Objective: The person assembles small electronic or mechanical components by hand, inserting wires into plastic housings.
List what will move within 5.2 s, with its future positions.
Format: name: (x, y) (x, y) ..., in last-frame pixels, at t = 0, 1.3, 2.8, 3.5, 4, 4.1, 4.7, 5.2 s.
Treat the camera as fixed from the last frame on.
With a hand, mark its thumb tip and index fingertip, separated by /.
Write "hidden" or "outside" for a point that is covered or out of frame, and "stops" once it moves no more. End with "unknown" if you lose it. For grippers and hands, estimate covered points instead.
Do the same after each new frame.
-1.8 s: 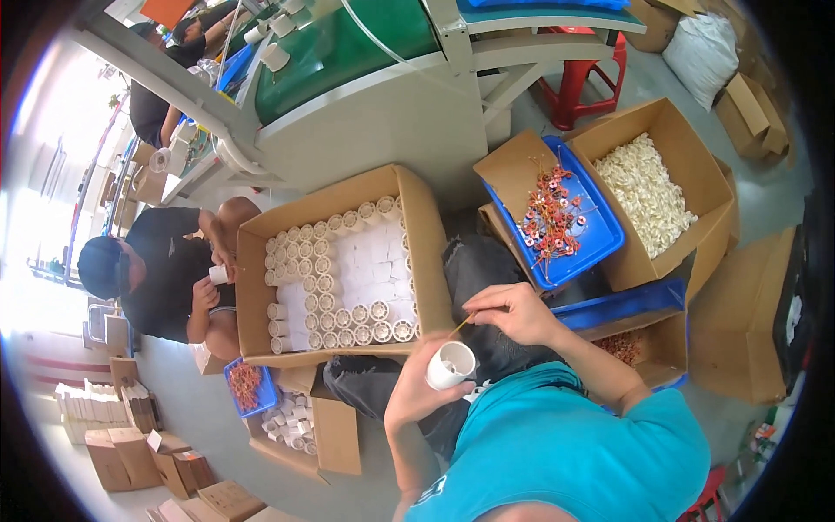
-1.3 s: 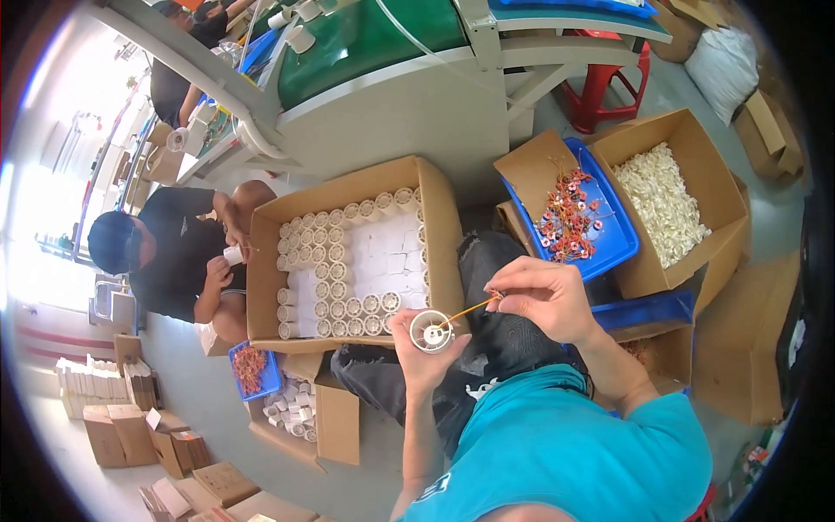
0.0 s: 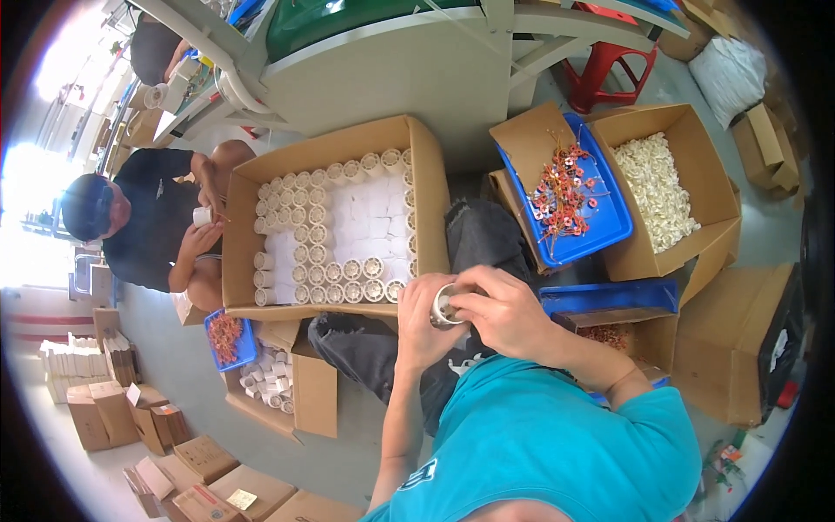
white plastic housing: (446, 307) (454, 313) outside stops
white plastic housing: hidden hidden hidden (424, 213) (383, 214) (367, 240) (443, 334) (421, 330)
small component with orange wires: hidden hidden (623, 210) (599, 224) (531, 238) (510, 245) (453, 294) (458, 269)
left hand: (467, 315)/(453, 285) (472, 314)/(458, 290) (333, 79)/(315, 63) (436, 232)/(406, 190) (386, 239)/(367, 209) (380, 266)/(360, 232) (448, 340)/(443, 314) (448, 328)/(421, 306)
right hand: (464, 314)/(454, 300) (460, 313)/(453, 304) (620, 209)/(623, 199) (609, 214)/(607, 202) (550, 232)/(543, 217) (532, 238)/(524, 222) (468, 289)/(455, 276) (479, 267)/(475, 252)

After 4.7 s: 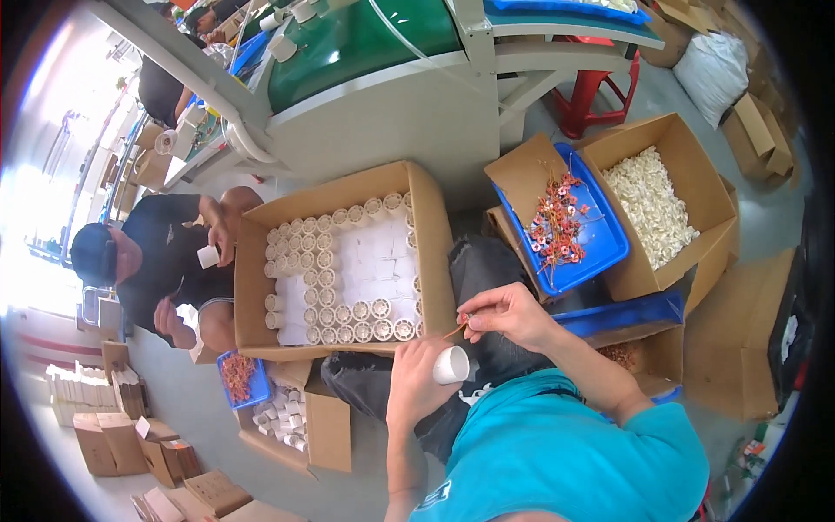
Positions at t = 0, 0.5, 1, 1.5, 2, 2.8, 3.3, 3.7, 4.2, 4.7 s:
white plastic housing: (450, 365) (429, 363) (413, 338) (418, 336) (435, 331) (437, 332) (437, 334) (436, 294) (288, 76) (275, 84)
small component with orange wires: (458, 328) (461, 304) (455, 326) (442, 332) hidden hidden hidden hidden hidden hidden
left hand: (456, 371)/(449, 346) (455, 360)/(428, 340) (437, 334)/(407, 316) (439, 333)/(411, 315) (450, 330)/(426, 309) (452, 329)/(429, 311) (457, 337)/(434, 316) (457, 302)/(431, 274) (325, 73)/(290, 64) (324, 67)/(292, 61)
right hand: (471, 322)/(459, 311) (480, 300)/(476, 287) (479, 327)/(472, 312) (464, 336)/(457, 321) (440, 338)/(434, 328) (442, 335)/(434, 329) (443, 336)/(434, 332) (473, 306)/(465, 282) (556, 270)/(556, 250) (581, 254)/(584, 238)

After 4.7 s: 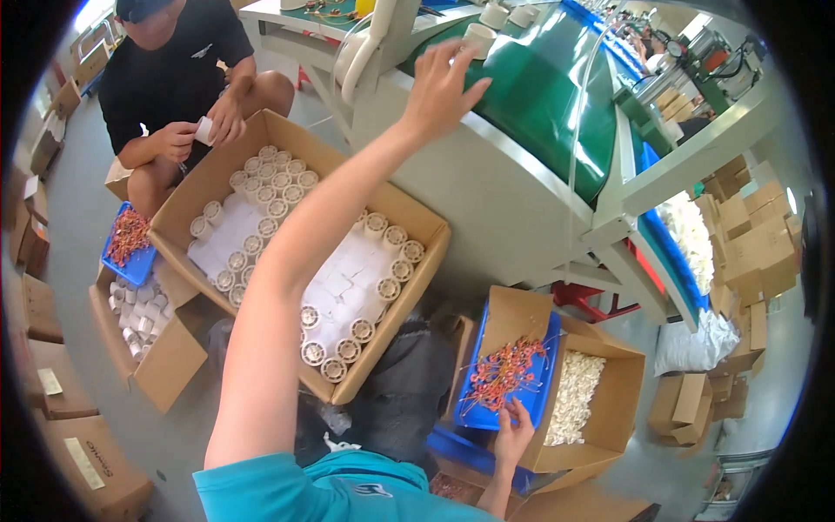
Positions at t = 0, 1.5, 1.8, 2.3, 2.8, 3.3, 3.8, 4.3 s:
white plastic housing: (444, 59) (571, 81) stops
white plastic housing: hidden (339, 408) (388, 447) (367, 448) (359, 441) (350, 405) (355, 411) (364, 416)
small component with orange wires: hidden (538, 384) (522, 419) (410, 419) (399, 422) (420, 417) (392, 427) (368, 418)
left hand: (480, 89)/(470, 54) (354, 425)/(351, 384) (392, 462)/(409, 436) (360, 451)/(381, 436) (344, 443)/(365, 429) (370, 411)/(357, 378) (370, 410)/(364, 388) (374, 409)/(372, 397)
right hand: (500, 410)/(511, 399) (533, 383)/(537, 382) (518, 415)/(519, 409) (427, 421)/(427, 405) (416, 426)/(417, 416) (438, 426)/(452, 418) (405, 434)/(414, 426) (370, 426)/(378, 417)

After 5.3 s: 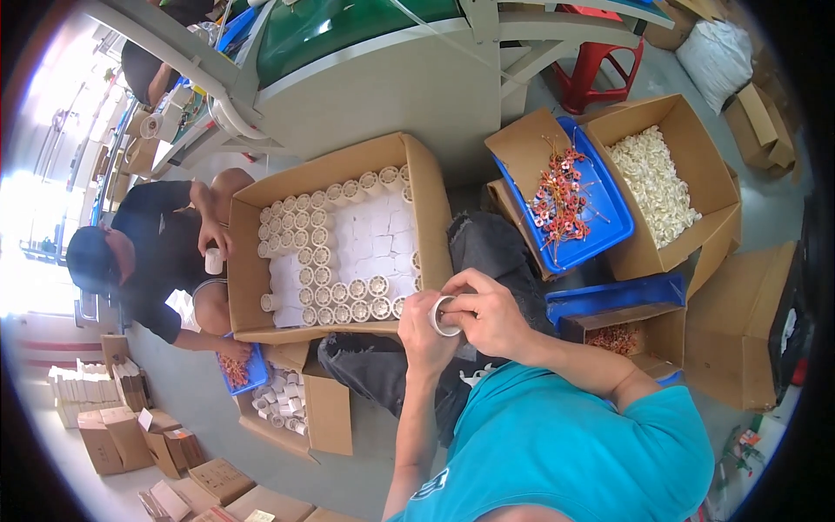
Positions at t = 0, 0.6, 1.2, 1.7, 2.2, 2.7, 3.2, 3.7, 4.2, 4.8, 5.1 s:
white plastic housing: (446, 317) (453, 299) (272, 56) (266, 32) (276, 2) stops
white plastic housing: hidden hidden hidden hidden hidden hidden (406, 278) (459, 337) (431, 326) (436, 324) (449, 322)
small component with orange wires: hidden hidden hidden (578, 208) (602, 192) (582, 221) (482, 267) (472, 302) (479, 270) (459, 306) (450, 323)
left hand: (455, 307)/(437, 298) (462, 299)/(445, 281) (291, 57)/(261, 56) (290, 33)/(259, 26) (406, 220)/(396, 192) (420, 201)/(406, 183) (430, 294)/(414, 256) (484, 357)/(464, 323) (464, 327)/(428, 307) (460, 319)/(430, 303) (463, 322)/(442, 301)
right hand: (449, 321)/(444, 312) (453, 303)/(447, 294) (584, 206)/(586, 201) (581, 215)/(584, 211) (610, 190)/(612, 184) (585, 221)/(583, 210) (493, 265)/(486, 254) (481, 301)/(475, 289) (500, 268)/(495, 252) (476, 305)/(468, 292) (464, 325)/(456, 312)

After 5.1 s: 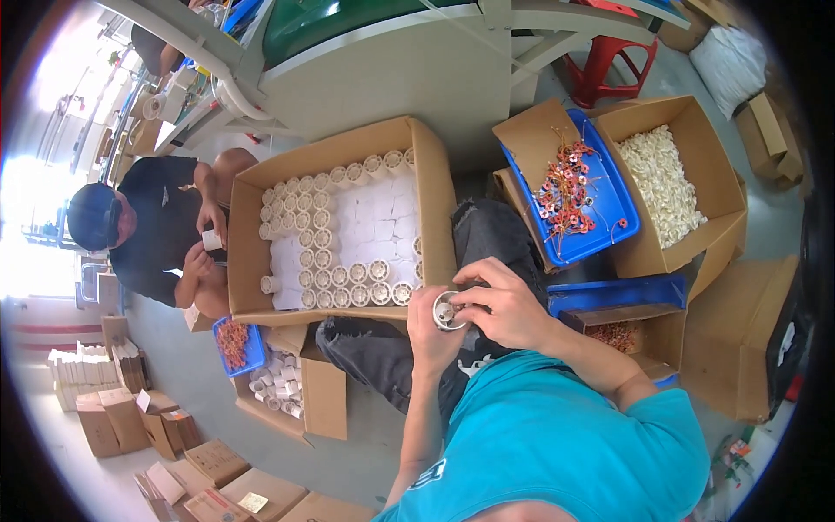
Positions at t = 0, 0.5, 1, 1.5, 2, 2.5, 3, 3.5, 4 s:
white plastic housing: (449, 311) (455, 313) (453, 317) (461, 314) (472, 286) (282, 21) (284, 2) stops
small component with orange wires: (621, 223) (621, 223) (621, 223) (621, 223) (621, 223) (627, 226) (631, 221) (618, 221) (603, 216)
left hand: (463, 311)/(443, 289) (463, 310)/(452, 292) (469, 316)/(455, 296) (479, 313)/(467, 293) (484, 295)/(474, 260) (306, 21)/(266, 15) (352, 59)/(319, 44) (425, 170)/(415, 147) (425, 159)/(419, 148)
right hand: (464, 314)/(457, 301) (459, 320)/(454, 309) (460, 319)/(452, 313) (465, 315)/(459, 311) (480, 281)/(473, 272) (626, 230)/(623, 227) (629, 221)/(631, 219) (612, 216)/(616, 206) (606, 207)/(608, 196)

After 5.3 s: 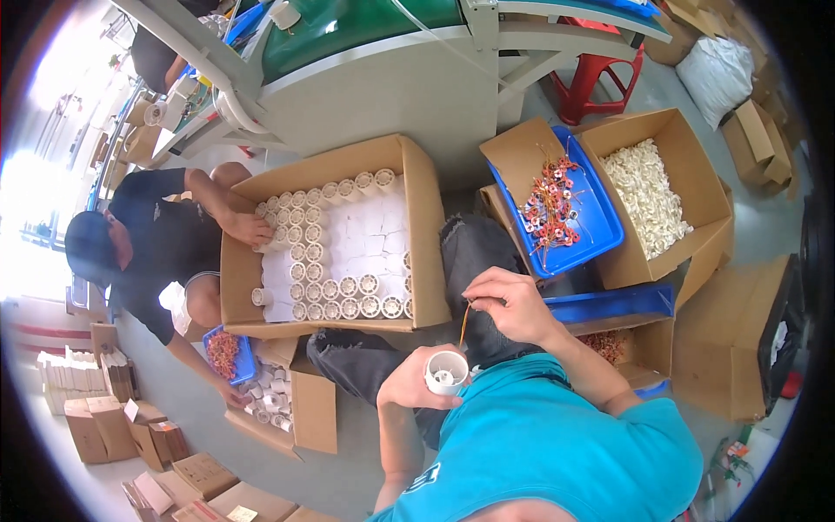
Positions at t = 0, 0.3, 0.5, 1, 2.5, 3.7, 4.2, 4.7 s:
white plastic housing: (446, 372) (430, 333) (435, 332) (439, 336) (452, 330) (321, 38) outside hidden
small component with orange wires: (466, 317) (469, 284) (452, 302) (444, 311) hidden hidden hidden hidden
left hand: (460, 404)/(467, 372) (455, 334)/(431, 313) (460, 333)/(435, 313) (463, 339)/(440, 317) (466, 323)/(456, 309) (345, 41)/(300, 26) (309, 34)/(296, 25) (301, 73)/(293, 55)
right hand: (478, 302)/(470, 294) (491, 271)/(491, 256) (470, 294)/(466, 284) (461, 308)/(454, 299) (456, 334)/(450, 326) (552, 265)/(551, 248) (580, 259)/(578, 243) (647, 299)/(646, 280)

